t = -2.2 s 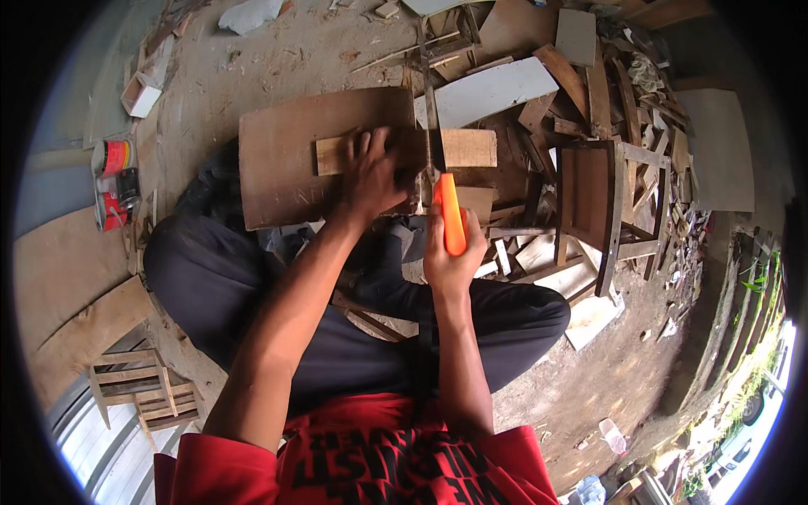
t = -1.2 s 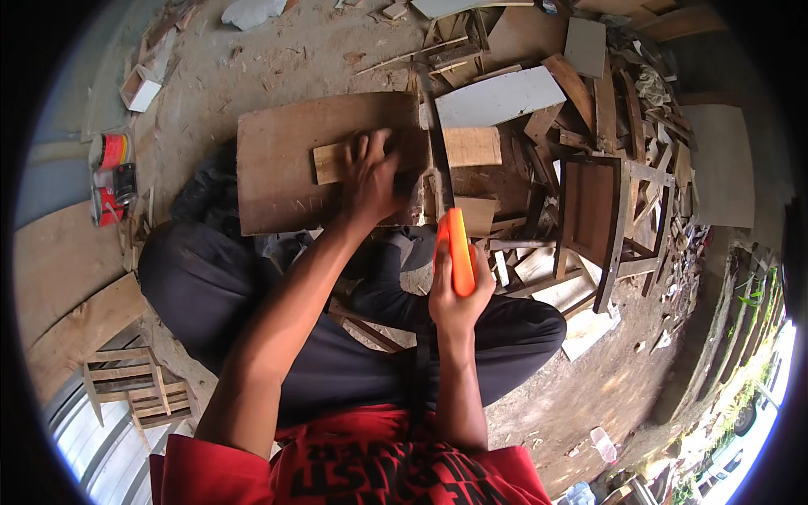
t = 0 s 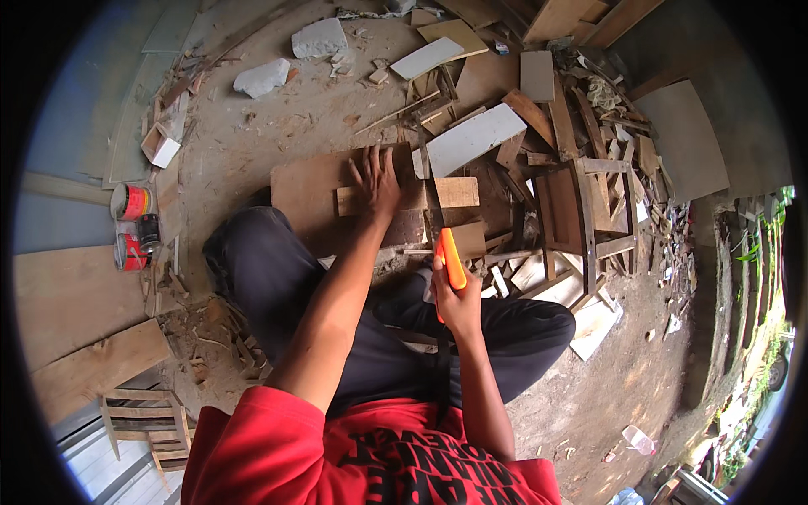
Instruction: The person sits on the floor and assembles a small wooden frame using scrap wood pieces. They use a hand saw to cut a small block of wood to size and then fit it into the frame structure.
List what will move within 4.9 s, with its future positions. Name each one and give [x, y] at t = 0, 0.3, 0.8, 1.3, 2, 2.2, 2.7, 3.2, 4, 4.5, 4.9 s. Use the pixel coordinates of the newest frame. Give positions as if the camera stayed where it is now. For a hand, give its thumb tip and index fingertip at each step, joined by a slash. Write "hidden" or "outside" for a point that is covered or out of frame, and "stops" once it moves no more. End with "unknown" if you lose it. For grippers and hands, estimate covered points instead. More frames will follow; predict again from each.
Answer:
hand saw with orange handle: [438, 220] [441, 235] [442, 245] [462, 235] [466, 236] [463, 232] [454, 204] [449, 202] [453, 196] [459, 200] [463, 214]
short light wooden plank: [408, 196] [410, 206] [410, 202] [412, 208] [412, 209] [412, 211] [414, 212] [413, 213] [416, 205] stops
left hand: [396, 174]/[388, 150] [405, 177]/[380, 153] [408, 180]/[377, 160] [410, 191]/[379, 162] [414, 193]/[380, 163] [413, 194]/[381, 162] [414, 198]/[381, 164] [412, 199]/[380, 165] [404, 170]/[376, 156] [403, 177]/[375, 163] [406, 180]/[376, 164]
right hand: [437, 262]/[437, 279] [441, 282]/[441, 300] [442, 286]/[450, 300] [477, 269]/[485, 287] [487, 278]/[501, 297] [480, 265]/[487, 280] [466, 236]/[471, 247] [453, 229]/[462, 244] [457, 228]/[467, 255] [467, 223]/[476, 245] [478, 237]/[486, 259]

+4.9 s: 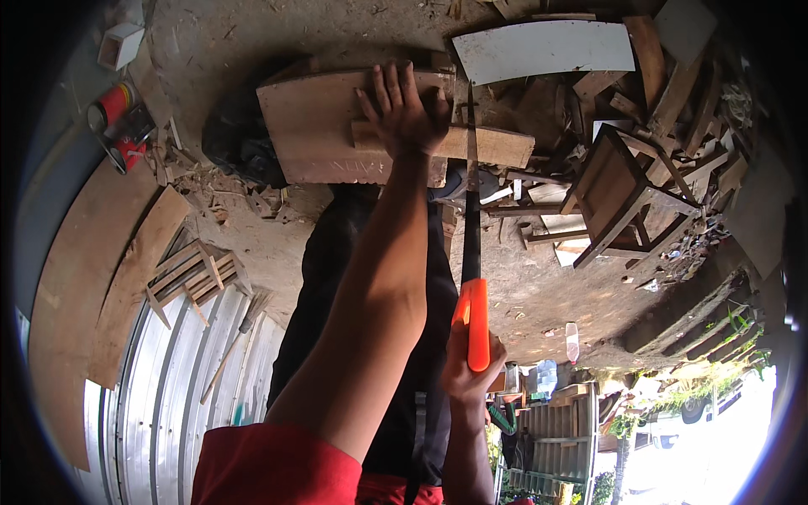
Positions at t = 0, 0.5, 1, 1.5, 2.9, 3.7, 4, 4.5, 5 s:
hand saw with orange handle: [472, 250] [477, 196] [477, 217] [470, 269] [467, 218] [476, 223] [481, 190] [469, 248] [466, 288]
right hand: [462, 313]/[458, 332] [462, 277]/[460, 295] [462, 294]/[460, 314] [458, 335]/[454, 353] [440, 292]/[448, 305] [462, 297]/[456, 299] [471, 270]/[465, 279] [460, 308]/[456, 311] [457, 336]/[453, 341]

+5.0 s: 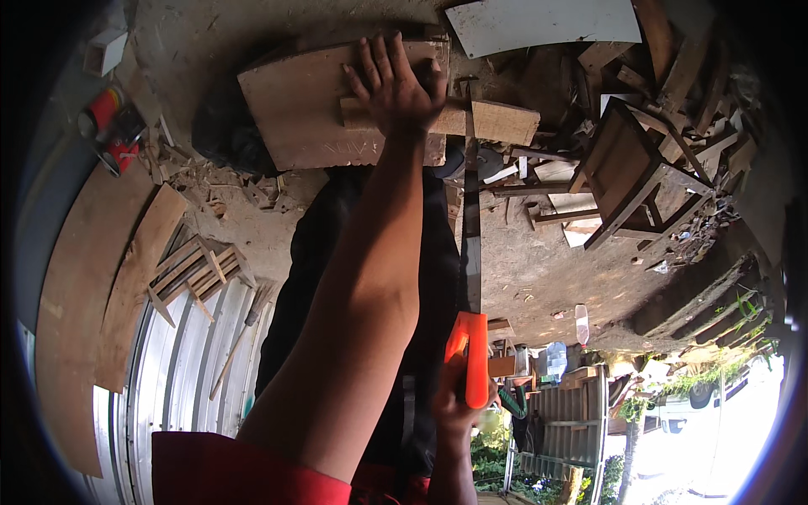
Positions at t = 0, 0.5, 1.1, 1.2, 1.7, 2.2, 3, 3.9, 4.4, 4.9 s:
hand saw with orange handle: [471, 275] [478, 183] [466, 197] [464, 196] [482, 154] [492, 162] [489, 153] [470, 211] [480, 167] [502, 259]
short light wooden plank: [442, 116] [443, 116] [440, 128] [440, 128] [445, 93] stops
left hand: [438, 68]/[396, 34] [436, 67]/[393, 31] [444, 81]/[398, 36] [445, 78]/[399, 35] [446, 42]/[408, 13] [445, 39]/[416, 37] [446, 45]/[415, 32] [435, 43]/[412, 33] [440, 44]/[412, 33] [451, 46]/[418, 33]
right hand: [462, 328]/[457, 333] [462, 277]/[463, 278] [448, 265]/[445, 269] [443, 261]/[442, 265] [458, 222]/[457, 237] [463, 264]/[461, 266] [465, 244]/[465, 264] [439, 310]/[443, 305] [460, 235]/[466, 237] [486, 316]/[490, 326]

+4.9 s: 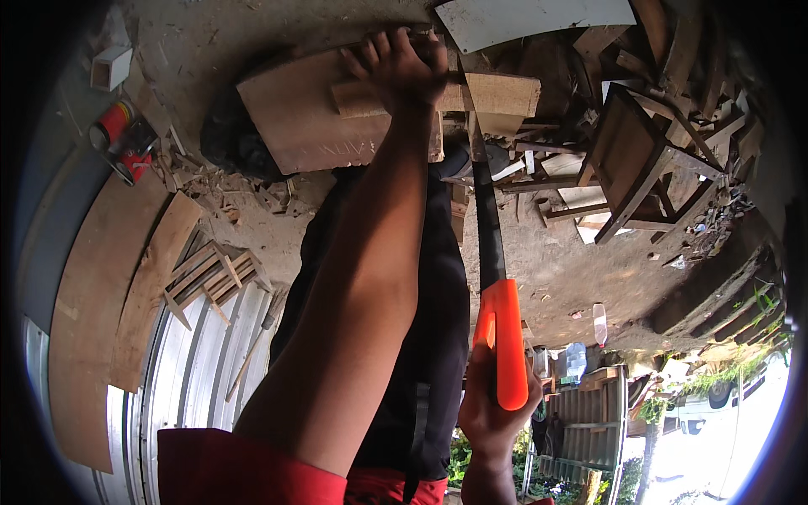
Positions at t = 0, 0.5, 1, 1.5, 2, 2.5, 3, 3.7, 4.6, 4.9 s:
hand saw with orange handle: [492, 250] [470, 105] [466, 126] [467, 139] [472, 199] [460, 164] [479, 151] [456, 165] [482, 228] [464, 130]
right hand: [477, 309]/[483, 320] [469, 167]/[470, 175] [477, 217]/[474, 222] [466, 213]/[463, 229] [466, 303]/[470, 294] [434, 232]/[440, 234] [463, 257]/[469, 238] [430, 234]/[435, 241] [475, 302]/[479, 274] [451, 203]/[452, 206]

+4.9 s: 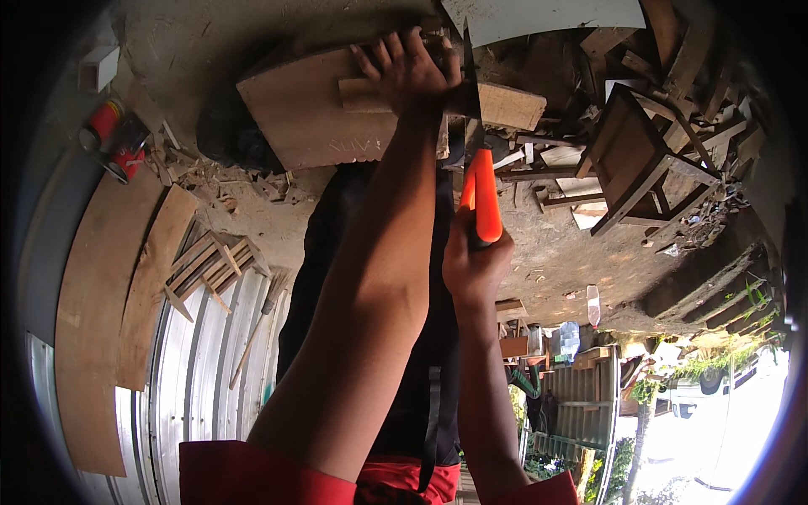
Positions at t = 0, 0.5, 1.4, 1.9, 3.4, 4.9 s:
hand saw with orange handle: [478, 144] [485, 163] [484, 174] [472, 140] [529, 72] [529, 72]
short light wooden plank: [443, 98] [446, 99] [404, 86] [392, 81] [416, 165] [373, 235]
left hand: [446, 52]/[416, 33] [442, 45]/[409, 29] [439, 44]/[411, 29] [438, 40]/[415, 25] [426, 183]/[412, 156] [397, 224]/[415, 208]
right hand: [461, 209]/[461, 211] [459, 235]/[458, 244] [468, 238]/[472, 237] [439, 205]/[453, 199] [494, 154]/[503, 136] [482, 201]/[448, 190]

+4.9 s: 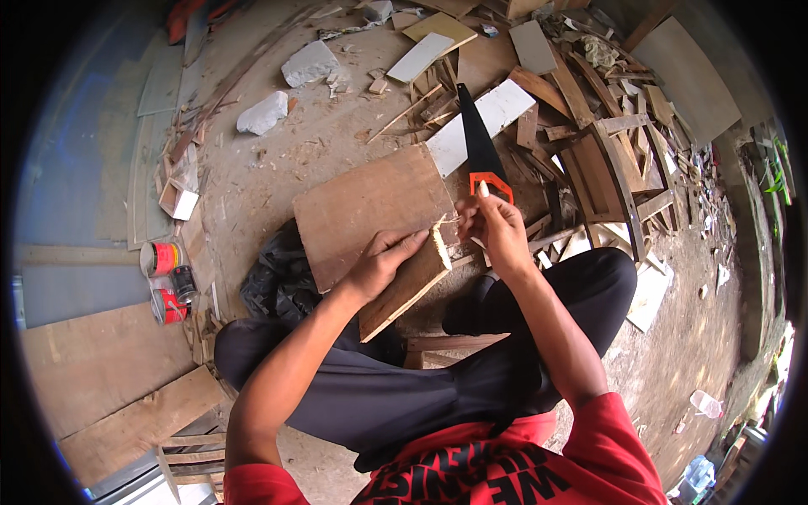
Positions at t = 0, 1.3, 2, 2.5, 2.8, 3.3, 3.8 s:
hand saw with orange handle: [481, 151] [481, 151] [479, 173] [480, 180] [473, 188] [471, 196] [511, 214]
short light wooden plank: [405, 285] [413, 216] stops
left hand: [422, 233]/[440, 242] [457, 218]/[443, 182] [456, 218]/[445, 181] [460, 218]/[446, 184] [457, 219]/[443, 185] [458, 220]/[445, 188] [462, 221]/[452, 188]
right hand: [486, 189]/[461, 212] [487, 219]/[488, 199] [482, 234]/[484, 212] [507, 238]/[508, 241] [495, 249]/[498, 252] [495, 262]/[500, 264] [523, 286]/[523, 292]

